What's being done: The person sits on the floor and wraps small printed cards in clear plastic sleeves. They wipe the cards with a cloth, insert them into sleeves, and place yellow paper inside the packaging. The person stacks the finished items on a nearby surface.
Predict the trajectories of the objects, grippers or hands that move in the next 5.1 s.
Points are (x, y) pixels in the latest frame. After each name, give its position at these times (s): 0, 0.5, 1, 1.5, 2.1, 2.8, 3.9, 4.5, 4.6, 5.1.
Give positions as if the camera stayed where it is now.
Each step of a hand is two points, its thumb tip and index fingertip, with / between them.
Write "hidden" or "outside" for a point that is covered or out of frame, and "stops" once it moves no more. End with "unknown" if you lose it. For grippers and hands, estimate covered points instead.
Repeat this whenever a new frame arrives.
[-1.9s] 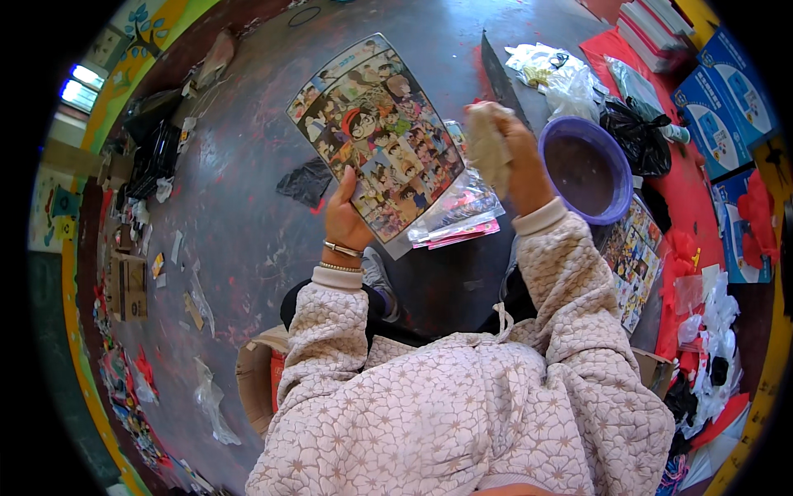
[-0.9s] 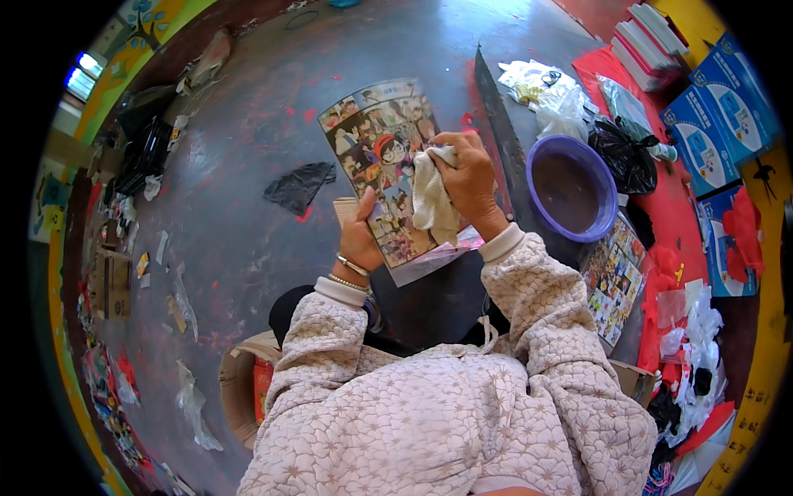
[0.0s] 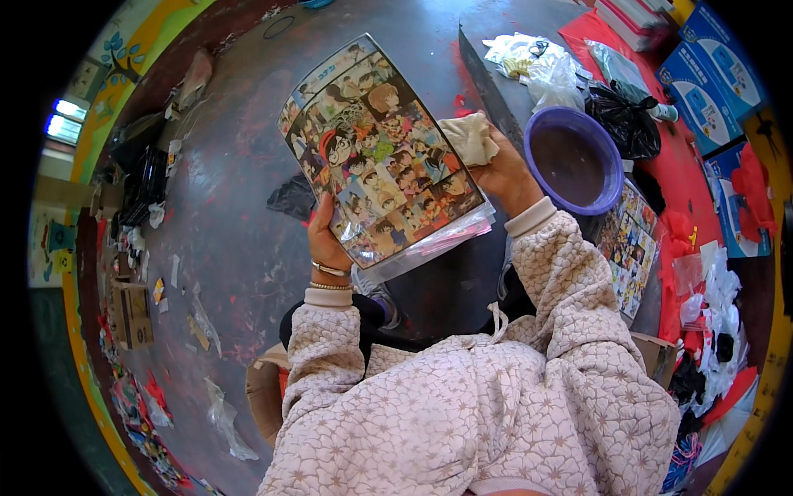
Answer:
cartoon sticker sheet with yellow back in clear sleeve: (379, 159) (411, 158) (385, 166) (405, 162) (421, 194) (426, 213) (423, 208) (430, 177) (426, 177) (409, 193)
beige wiping cloth: (468, 139) (456, 158) (442, 180) (489, 137) (478, 165) (442, 219) (458, 155) (462, 168) (466, 172) (452, 175)
left hand: (323, 197)/(344, 178) (320, 196)/(359, 175) (358, 183)/(382, 163) (374, 203)/(384, 191) (402, 221)/(399, 225) (408, 244)/(407, 249) (390, 214)/(393, 214) (354, 193)/(361, 168) (374, 185)/(372, 167) (367, 179)/(370, 145)
right hand: (476, 114)/(453, 123) (450, 133)/(437, 120) (428, 153)/(424, 138) (481, 109)/(475, 105) (478, 144)/(481, 142) (448, 222)/(445, 217) (449, 145)/(451, 111) (458, 140)/(450, 144) (457, 141)/(450, 144) (441, 143)/(439, 149)

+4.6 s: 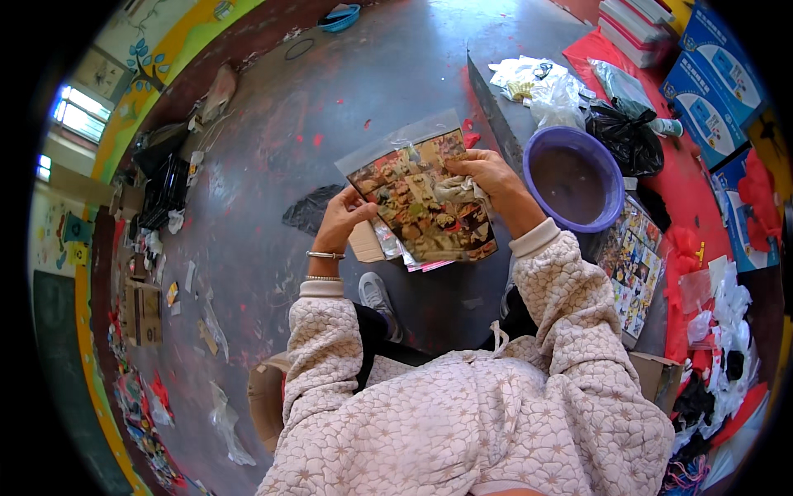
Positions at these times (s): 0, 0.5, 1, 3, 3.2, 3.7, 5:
cartoon sticker sheet with yellow back in clear sleeve: (421, 195) (405, 209) (440, 214) (396, 208) (390, 207) (402, 215) (410, 245)
beige wiping cloth: (458, 190) (446, 193) (367, 184) (476, 145) (482, 128) (464, 143) (386, 168)
left hand: (372, 200)/(373, 185) (365, 194)/(371, 164) (394, 213)/(399, 193) (352, 196)/(359, 168) (351, 197)/(358, 168) (370, 205)/(361, 169) (395, 233)/(400, 194)
right hand: (449, 161)/(445, 164) (436, 163)/(435, 169) (383, 180)/(383, 176) (479, 137)/(479, 133) (491, 109)/(490, 106) (469, 133)/(470, 129) (384, 189)/(387, 183)

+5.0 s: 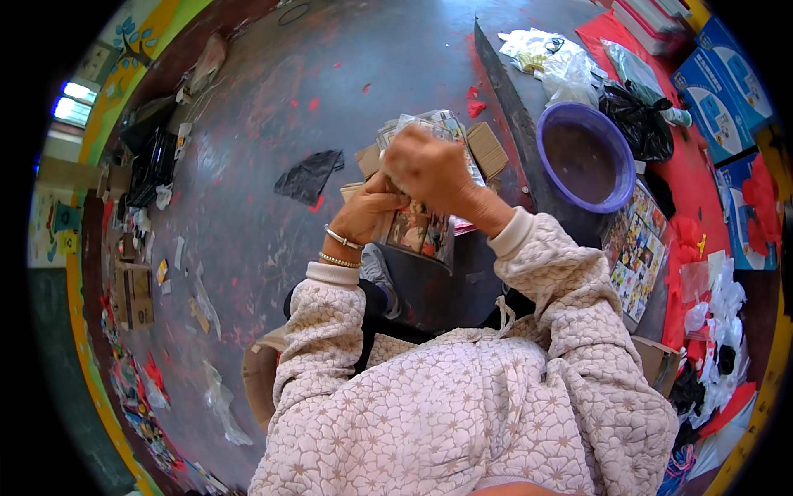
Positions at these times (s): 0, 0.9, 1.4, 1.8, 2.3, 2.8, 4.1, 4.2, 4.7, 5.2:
cartoon sticker sheet with yellow back in clear sleeve: (421, 217) (417, 196) (414, 203) (405, 204) (450, 83) (423, 134) (367, 150) (366, 149) (396, 115) (408, 177)
beige wiping cloth: (399, 131) (489, 104) (474, 136) (476, 162) hidden hidden (473, 183) (487, 180) (474, 169) (481, 182)
left hand: (406, 204)/(409, 160) (389, 206)/(399, 143) (386, 212)/(398, 147) (376, 209)/(389, 147) (332, 162)/(374, 155) (359, 147)/(397, 139) (343, 155)/(349, 131) (349, 166)/(356, 142) (327, 168)/(346, 141) (327, 205)/(366, 181)
right hand: (396, 155)/(399, 148) (491, 84)/(488, 89) (470, 103)/(471, 105) (453, 129)/(436, 124) (495, 79)/(496, 74) (435, 151)/(431, 147) (480, 113)/(432, 155) (505, 115)/(442, 149) (463, 125)/(451, 133) (458, 151)/(453, 161)

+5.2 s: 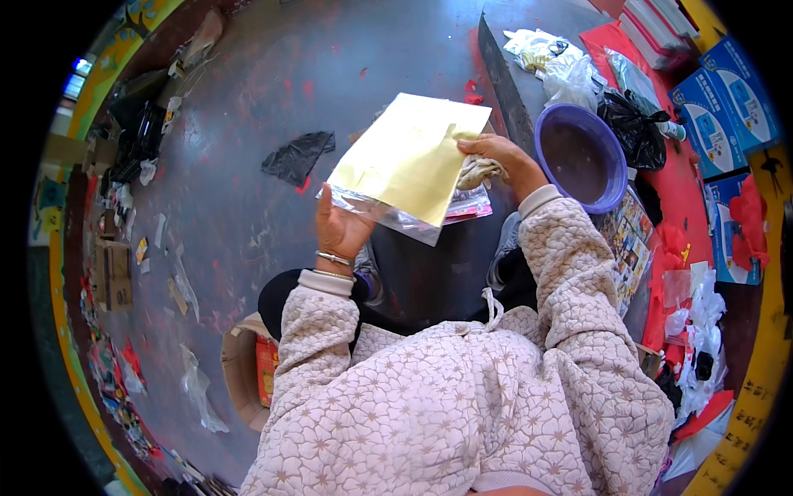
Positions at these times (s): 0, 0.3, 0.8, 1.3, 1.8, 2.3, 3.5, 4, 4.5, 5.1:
cartoon sticker sheet with yellow back in clear sleeve: (406, 161) (426, 186) (433, 188) (425, 203) (426, 207) (428, 205) (428, 201) (417, 216) (412, 217) (394, 192)
beige wiping cloth: (478, 172) (479, 204) (411, 213) (449, 159) (475, 168) (454, 174) hidden (464, 165) (465, 148) (466, 130)
left hand: (323, 182)/(364, 161) (404, 213)/(405, 205) (400, 222)/(409, 224) (395, 232)/(401, 240) (395, 236)/(399, 241) (395, 233)/(401, 242) (390, 233)/(397, 240) (369, 236)/(372, 246) (373, 241)/(370, 247) (350, 227)/(351, 236)
right hand: (458, 140)/(451, 149) (470, 175)/(477, 186) (414, 214)/(410, 206) (454, 157)/(453, 156) (478, 163)/(476, 162) (458, 173)/(456, 171) (409, 231)/(409, 226) (470, 163)/(471, 159) (452, 160)/(452, 156) (471, 130)/(473, 128)

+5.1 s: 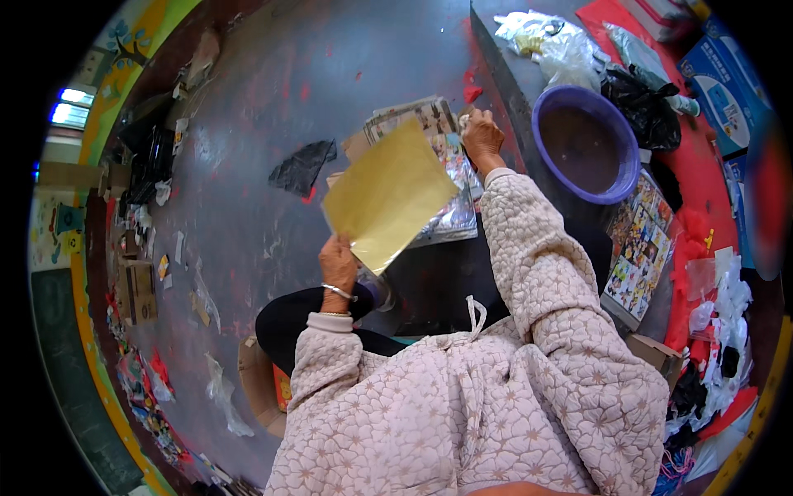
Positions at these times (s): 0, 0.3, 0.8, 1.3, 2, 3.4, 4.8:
cartoon sticker sheet with yellow back in clear sleeve: (389, 195) (341, 134) (372, 60) (364, 104) (412, 128) (320, 113) (334, 117)
beige wiping cloth: (465, 123) (500, 68) (363, 145) (469, 103) hidden (501, 83) (494, 61)
left hand: (345, 233)/(349, 242) (285, 203)/(300, 208) (337, 124)/(357, 121) (328, 117)/(344, 111) (329, 140)/(380, 154) (324, 156)/(341, 137) (303, 153)/(332, 130)
right hand: (470, 122)/(472, 120) (509, 51)/(497, 56) (376, 144)/(387, 139) (468, 85)/(476, 63) (463, 95)/(446, 61) (489, 81)/(480, 71) (490, 78)/(497, 57)

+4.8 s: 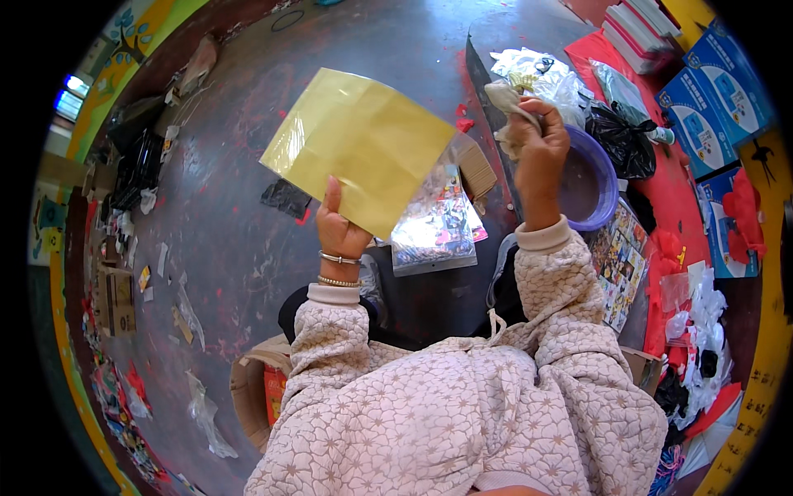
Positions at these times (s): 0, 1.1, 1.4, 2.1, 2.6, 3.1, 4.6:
cartoon sticker sheet with yellow back in clear sleeve: (359, 149) (434, 199) (434, 195) (419, 214) (424, 218) (406, 208) (371, 188)
beige wiping cloth: (509, 114) hidden hidden (488, 176) (409, 157) (496, 136) (485, 187)
left hand: (327, 180)/(356, 161) (388, 227)/(407, 218) (387, 229)/(406, 216) (343, 181)/(371, 163) (344, 183)/(383, 170) (318, 183)/(356, 167) (282, 175)/(302, 145)
right hand: (504, 128)/(512, 111) (485, 129)/(469, 132) (486, 122)/(472, 125) (463, 128)/(457, 136) (381, 184)/(378, 175) (509, 104)/(502, 105) (473, 153)/(462, 147)

